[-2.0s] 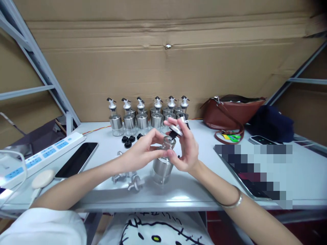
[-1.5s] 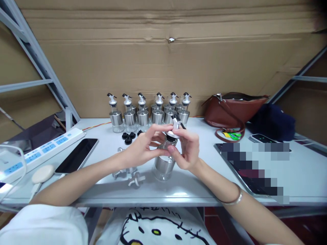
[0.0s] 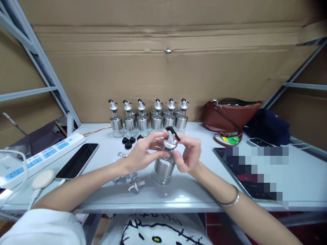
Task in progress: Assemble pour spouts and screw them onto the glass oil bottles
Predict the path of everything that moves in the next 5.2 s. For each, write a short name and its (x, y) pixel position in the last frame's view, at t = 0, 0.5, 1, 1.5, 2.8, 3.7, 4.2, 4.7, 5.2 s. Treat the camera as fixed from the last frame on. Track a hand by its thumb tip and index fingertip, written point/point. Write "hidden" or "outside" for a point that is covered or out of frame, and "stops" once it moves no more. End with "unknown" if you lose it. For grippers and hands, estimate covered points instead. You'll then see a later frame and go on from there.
glass oil bottle with steel sleeve: (164, 167) (117, 115) (115, 128) (117, 125) stops
assembled pour spout with black lever: (171, 138) (103, 77) (112, 105) (113, 106) stops
glass oil bottle with fitted spout: (117, 122) (118, 119) (119, 117) stops
silver spout body: (122, 156) (122, 156) (122, 156) (122, 156) (122, 156) (145, 150) (152, 151) (152, 153) (153, 156)
small black spout cap: hidden hidden hidden hidden hidden hidden hidden (175, 156) (165, 148)
left hand: (170, 156)/(169, 137) (117, 94)/(110, 83) (116, 116)/(116, 108) (118, 115)/(116, 109) (123, 127)/(110, 123) (144, 151)/(147, 150) (147, 159)/(153, 160) (160, 167)/(159, 160) (160, 167)/(158, 162)
right hand: (173, 152)/(176, 142) (177, 144)/(181, 133) (175, 142)/(178, 133) (172, 142)/(174, 133) (169, 144)/(168, 137) (177, 130)/(175, 129) (174, 150)/(174, 153) (177, 154)/(174, 157) (164, 147)/(168, 149)

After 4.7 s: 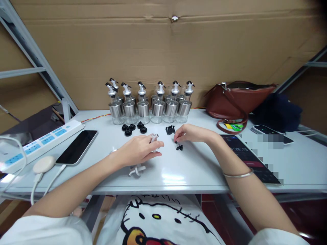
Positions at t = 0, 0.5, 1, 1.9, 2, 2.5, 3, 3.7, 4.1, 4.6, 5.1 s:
silver spout body: (153, 140) (154, 142) (154, 147) (154, 148) (154, 148) (154, 148) (151, 143) (151, 143) (153, 139) (160, 124) (161, 123)
small black spout cap: (176, 142) (166, 135) (161, 137) (162, 139) (162, 140) (162, 139) (159, 133) (158, 134) hidden hidden hidden
left hand: (161, 153)/(160, 146) (161, 153)/(159, 148) (155, 150)/(153, 150) (153, 150)/(152, 151) (153, 151)/(152, 151) (153, 150)/(150, 151) (151, 146)/(152, 144) (151, 146)/(152, 146) (152, 146)/(147, 135) (123, 130)/(129, 131) (124, 130)/(125, 132)
right hand: (178, 141)/(174, 144) (166, 133)/(169, 135) (161, 136)/(165, 137) (164, 140)/(154, 138) (163, 140)/(155, 139) (162, 138)/(154, 138) (160, 133)/(159, 137) (159, 135)/(158, 139) (157, 131)/(159, 139) (164, 121)/(164, 124) (166, 120)/(165, 123)

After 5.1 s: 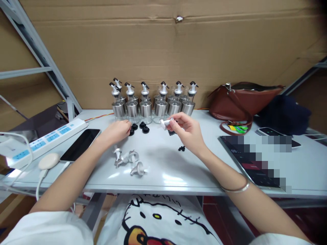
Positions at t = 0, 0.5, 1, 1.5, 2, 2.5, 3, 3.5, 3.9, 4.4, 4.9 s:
silver spout body: (164, 123) (165, 127) (162, 128) (160, 130) (159, 131) (159, 132) (159, 132) (158, 132) (157, 134) (160, 133) (160, 140)
black ribbed stopper: (131, 132) (145, 127) (152, 127) (152, 128) (152, 129) (152, 130) (152, 130) (152, 131) (151, 132) (154, 135) (157, 144)
left hand: (126, 129)/(128, 132) (142, 128)/(140, 130) (149, 130)/(146, 131) (149, 130)/(145, 132) (149, 132)/(146, 133) (148, 134)/(147, 134) (148, 135)/(145, 134) (149, 133)/(146, 133) (150, 136)/(147, 135) (150, 135)/(146, 134) (157, 139)/(153, 138)
right hand: (169, 120)/(168, 123) (169, 128)/(172, 126) (167, 131)/(170, 129) (166, 133)/(169, 132) (165, 136)/(167, 136) (165, 137)/(165, 138) (165, 137)/(164, 138) (163, 137)/(162, 137) (160, 139)/(162, 139) (162, 130)/(159, 131) (159, 129)/(159, 129)

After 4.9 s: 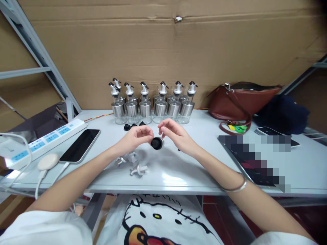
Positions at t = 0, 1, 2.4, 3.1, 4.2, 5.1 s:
silver spout body: (160, 140) hidden (151, 132) (154, 133) (153, 137) (154, 134)
black ribbed stopper: (156, 144) hidden (156, 134) (154, 138) (153, 141) (154, 138)
left hand: (156, 139)/(152, 138) (154, 137)/(154, 137) (157, 136)/(155, 130) (153, 139)/(151, 132) (151, 145)/(148, 135) (154, 140)/(147, 131)
right hand: (159, 129)/(158, 129) (175, 193)/(170, 195) (153, 140)/(149, 133) (154, 139)/(152, 135) (157, 145)/(156, 139) (154, 140)/(156, 136)

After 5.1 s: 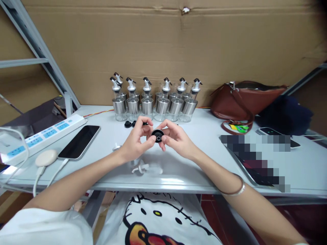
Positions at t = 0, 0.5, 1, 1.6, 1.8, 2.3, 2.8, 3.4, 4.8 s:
silver spout body: (158, 131) (157, 133) (157, 131) (156, 125) (155, 125) (162, 131) (160, 129) (161, 132) (161, 129)
small black spout cap: hidden hidden hidden (153, 117) (152, 117) (162, 125) (159, 123) (163, 127) hidden
black spout lever: hidden hidden hidden hidden hidden (177, 127) (177, 128) (179, 130) (164, 118)
left hand: (158, 138)/(150, 128) (156, 144)/(155, 127) (153, 142)/(153, 130) (157, 137)/(158, 126) (153, 136)/(159, 129) (158, 140)/(165, 137) (159, 140)/(165, 135) (160, 142)/(165, 137) (160, 140)/(160, 129)
right hand: (158, 138)/(159, 134) (159, 145)/(160, 136) (160, 143)/(164, 134) (159, 134)/(161, 131) (166, 126)/(162, 127) (182, 135)/(178, 137) (183, 132)/(177, 134) (182, 134)/(183, 136) (165, 125)/(170, 124)

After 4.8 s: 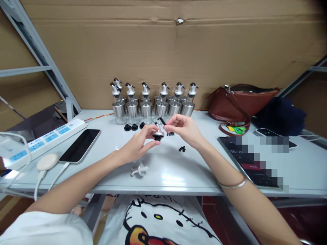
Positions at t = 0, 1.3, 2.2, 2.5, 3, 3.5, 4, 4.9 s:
right hand: (163, 128)/(168, 127) (160, 131)/(158, 127) (156, 140)/(157, 130) (157, 140)/(160, 130) (156, 140)/(163, 132) stops

